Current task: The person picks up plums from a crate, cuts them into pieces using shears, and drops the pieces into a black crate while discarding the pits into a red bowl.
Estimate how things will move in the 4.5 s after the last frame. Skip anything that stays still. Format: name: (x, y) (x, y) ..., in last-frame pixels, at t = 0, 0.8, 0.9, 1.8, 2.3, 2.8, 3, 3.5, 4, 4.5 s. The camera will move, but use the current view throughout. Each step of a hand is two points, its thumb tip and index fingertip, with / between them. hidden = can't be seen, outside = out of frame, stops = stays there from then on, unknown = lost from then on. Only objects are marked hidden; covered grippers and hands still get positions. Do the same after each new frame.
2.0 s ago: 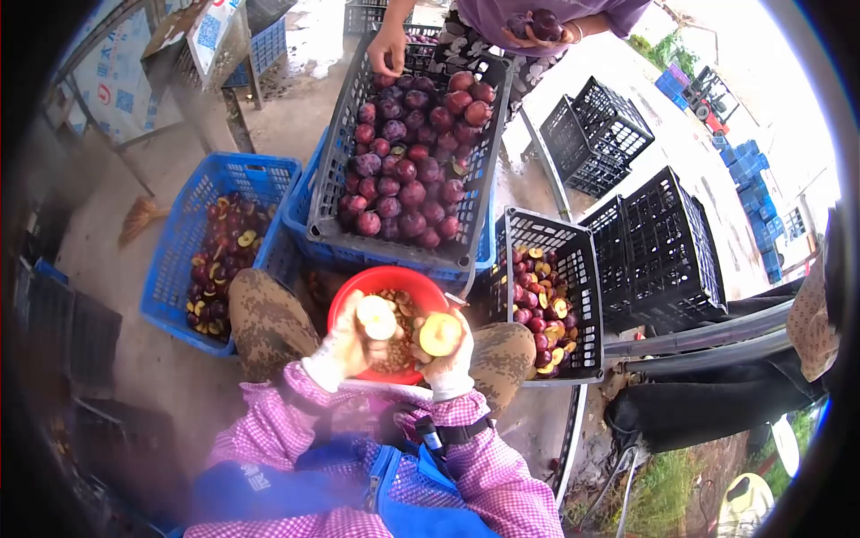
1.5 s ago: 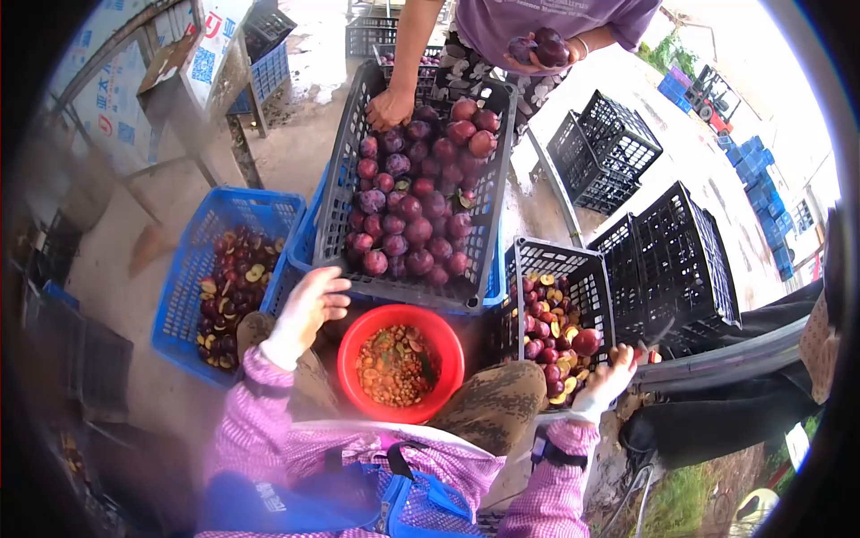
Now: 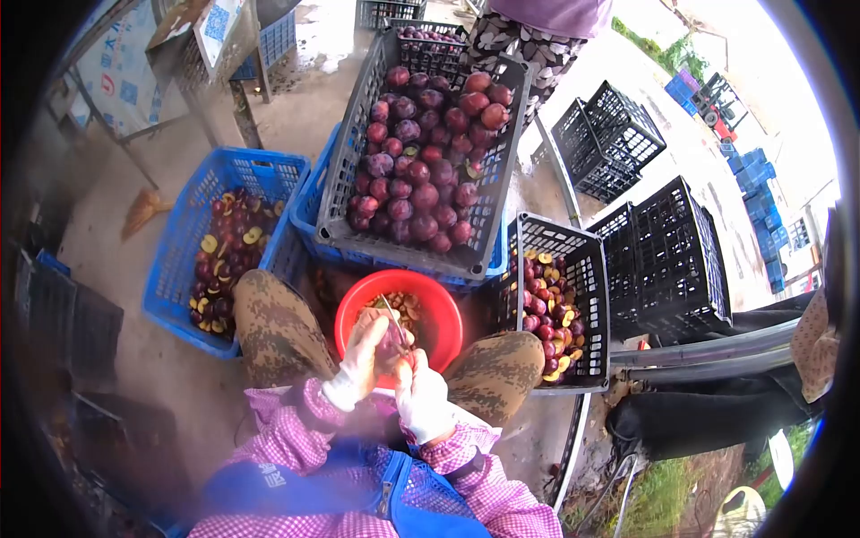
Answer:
red-handled curved knife: (400, 336) (421, 356) (420, 358) (408, 358) (399, 355) (403, 354) (401, 355) (443, 314) (392, 358) (468, 305)
red-purple plum: (391, 343) (397, 327) (397, 329) (406, 330) (396, 328) (404, 324) (403, 321) (419, 349) (398, 382) (400, 344)
left hand: (379, 313)/(392, 311) (401, 334)/(399, 293) (401, 342)/(393, 290) (393, 309)/(414, 310) (404, 315)/(409, 305) (389, 308)/(410, 309) (400, 315)/(411, 309) (417, 345)/(417, 329) (409, 349)/(414, 372) (395, 313)/(416, 341)
right hand: (400, 357)/(403, 352) (426, 373)/(424, 381) (423, 375)/(424, 377) (404, 364)/(404, 363) (396, 364)/(395, 358) (401, 361)/(399, 359) (396, 362)/(400, 358) (428, 329)/(438, 328) (400, 361)/(418, 359) (466, 311)/(445, 322)

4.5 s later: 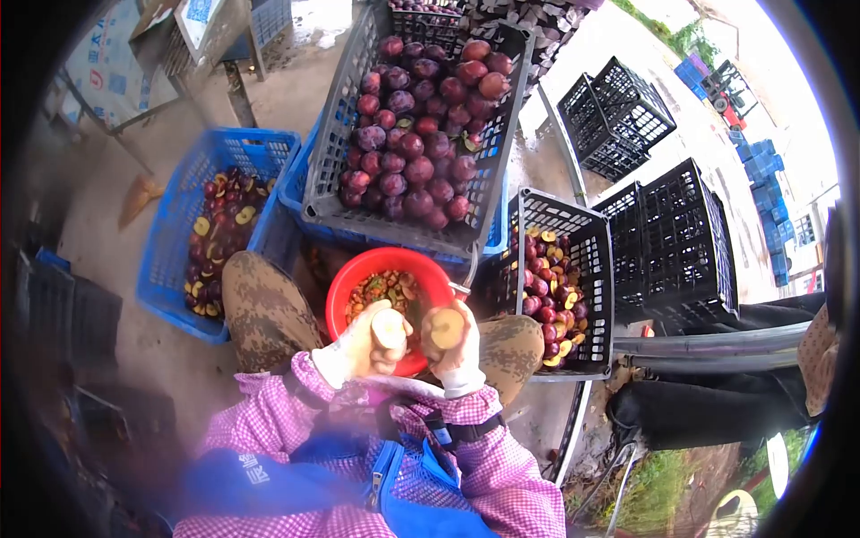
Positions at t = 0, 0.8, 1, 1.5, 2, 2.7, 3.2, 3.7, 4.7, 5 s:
red-handled curved knife: (461, 288) (563, 280) (579, 307) (493, 293) (414, 305) (399, 336) (415, 344) (407, 349) (388, 346) (388, 350)
red-purple plum: (388, 330) (440, 260) hidden hidden hidden hidden hidden hidden hidden hidden
dark purple plum: hidden hidden hidden (419, 185) (390, 301) (378, 330) (379, 316) stops
left hand: (383, 295)/(405, 326) (409, 248)/(428, 226) (460, 179)/(440, 148) (426, 196)/(419, 164) (393, 318)/(392, 275) (375, 345)/(382, 304) (379, 322)/(383, 284) (384, 333)/(368, 275) (371, 295)/(387, 297) (378, 308)/(388, 287)
right hand: (459, 295)/(436, 306) (537, 277)/(522, 264) (561, 312)/(550, 300) (492, 305)/(470, 307) (414, 318)/(414, 320) (385, 344)/(394, 339) (417, 356)/(409, 377) (408, 364)/(414, 362) (380, 355)/(387, 345) (381, 355)/(384, 349)

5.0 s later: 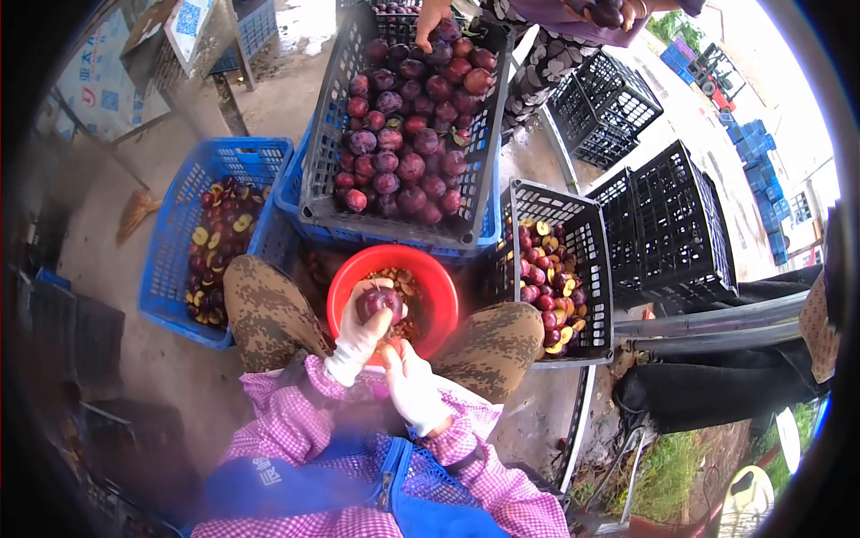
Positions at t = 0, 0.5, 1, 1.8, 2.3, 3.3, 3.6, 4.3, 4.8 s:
red-handled curved knife: (390, 342) (393, 338) (397, 350) (431, 297) (414, 183) (493, 305) (437, 292) (405, 318) (412, 308)
dark purple plum: (380, 305) (388, 303) (335, 253) (397, 346) (315, 215) hidden hidden hidden hidden
large red plum: (477, 81) (477, 81) (477, 81) (477, 81) (477, 81) (424, 216) (406, 285) (388, 314) (394, 306)
left hand: (378, 298)/(386, 279) (368, 286)/(391, 287) (306, 236)/(345, 246) (390, 308)/(405, 347) (397, 317)/(407, 295) (429, 183)/(449, 205) (398, 247)/(426, 266) (381, 279)/(396, 295) (390, 280)/(403, 287)
right hand: (384, 347)/(386, 341) (387, 341)/(396, 336) (391, 353)/(402, 352) (419, 309)/(418, 315) (399, 232)/(386, 217) (487, 322)/(471, 324) (441, 309)/(435, 314) (398, 328)/(401, 338) (414, 316)/(405, 343)

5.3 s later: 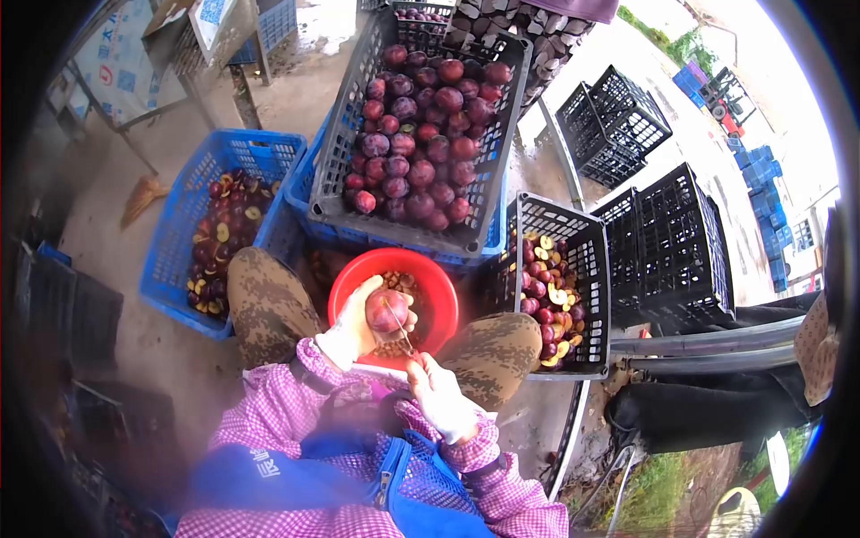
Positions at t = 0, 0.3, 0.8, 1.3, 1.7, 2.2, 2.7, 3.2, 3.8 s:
red-handled curved knife: (410, 350) (409, 349) (400, 345) (386, 335) (391, 335) (393, 333) (444, 300) (430, 301) (411, 296)
large red plum: (387, 311) (384, 308) (379, 306) (379, 292) (386, 299) (384, 296) (410, 317) (421, 338) (400, 329)
left hand: (374, 269)/(402, 291) (365, 272)/(395, 286) (391, 307)/(389, 279) (366, 275)/(396, 283) (378, 275)/(402, 275) (393, 287)/(393, 270) (396, 287)/(412, 290) (403, 312)/(416, 310) (388, 313)/(394, 305)
right hand: (408, 358)/(408, 363) (406, 360)/(409, 357) (398, 348)/(390, 353) (383, 340)/(388, 335) (391, 339)/(397, 334) (391, 337)/(395, 332) (430, 307)/(438, 303) (413, 312)/(425, 317) (397, 308)/(415, 314)

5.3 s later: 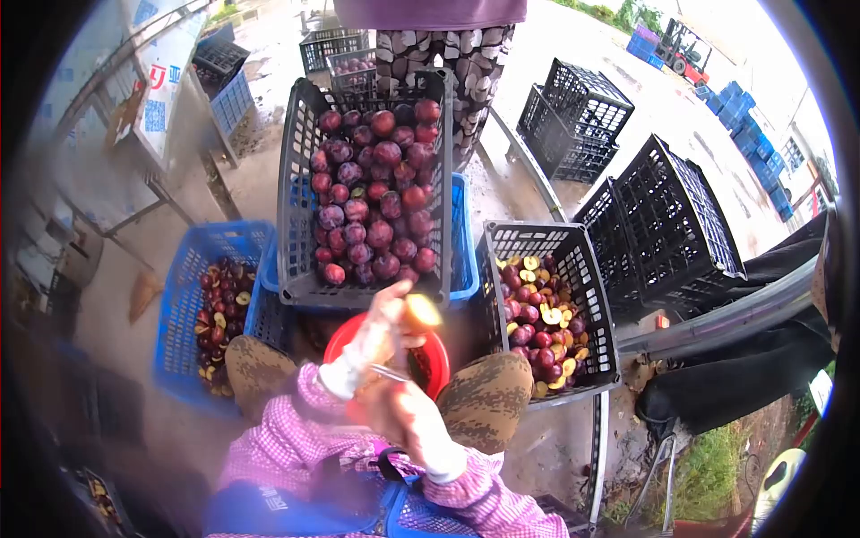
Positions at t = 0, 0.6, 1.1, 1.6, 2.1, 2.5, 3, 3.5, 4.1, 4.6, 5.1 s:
red-handled curved knife: (383, 375) (448, 367) (400, 354) (385, 382) (393, 393) (391, 390) (394, 396) (389, 386) (386, 389) (401, 356) (432, 345)
purple plum: hidden (355, 239) (368, 353) (368, 375) (376, 386) (361, 369) (366, 373) (367, 363) (368, 358) (388, 389) (377, 404)
left hand: (387, 295)/(399, 281) (362, 235)/(348, 222) (383, 366)/(376, 327) (372, 390)/(373, 354) (371, 397)/(381, 367) (361, 389)/(372, 349) (362, 381)/(373, 352) (363, 355)/(373, 342) (342, 358)/(376, 342) (380, 377)/(388, 374) (371, 373)/(387, 405)
right hand: (396, 381)/(376, 383) (450, 373)/(435, 377) (406, 365)/(397, 379) (381, 391)/(390, 387) (387, 398)/(392, 396) (394, 401)/(392, 425) (390, 405)/(398, 401) (384, 393)/(388, 389) (383, 396)/(392, 389) (393, 366)/(400, 362) (420, 356)/(405, 367)

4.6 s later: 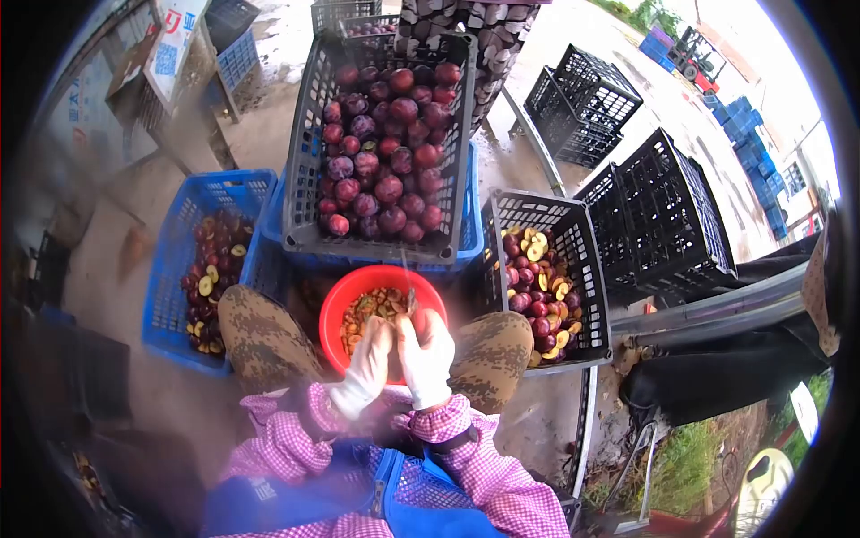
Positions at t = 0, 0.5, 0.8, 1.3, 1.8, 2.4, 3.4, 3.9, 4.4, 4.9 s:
red-handled curved knife: (411, 304) (444, 294) (450, 308) (470, 287) (643, 294) (461, 308) (394, 354) (396, 364) (395, 364) (386, 354)
purple plum: (395, 339) (382, 355) (374, 341) (368, 343) hidden hidden hidden hidden hidden hidden
small bright red plum: (337, 225) (337, 225) (337, 225) (337, 225) (337, 225) (356, 215) (379, 349) (363, 337) (368, 339) (365, 324)
left hand: (388, 325)/(395, 325) (377, 322)/(394, 356) (362, 308)/(391, 334) (349, 317)/(378, 330) (436, 216)/(409, 179) (361, 226)/(354, 196) (388, 359)/(378, 331) (367, 352)/(379, 320) (377, 357)/(388, 328) (373, 323)/(377, 306)
right hand: (404, 313)/(410, 310) (431, 306)/(414, 317) (442, 311)/(425, 319) (457, 288)/(437, 301) (625, 299)/(613, 281) (454, 320)/(443, 319) (384, 362)/(394, 358) (399, 371)/(405, 373) (391, 373)/(396, 369) (378, 359)/(384, 347)

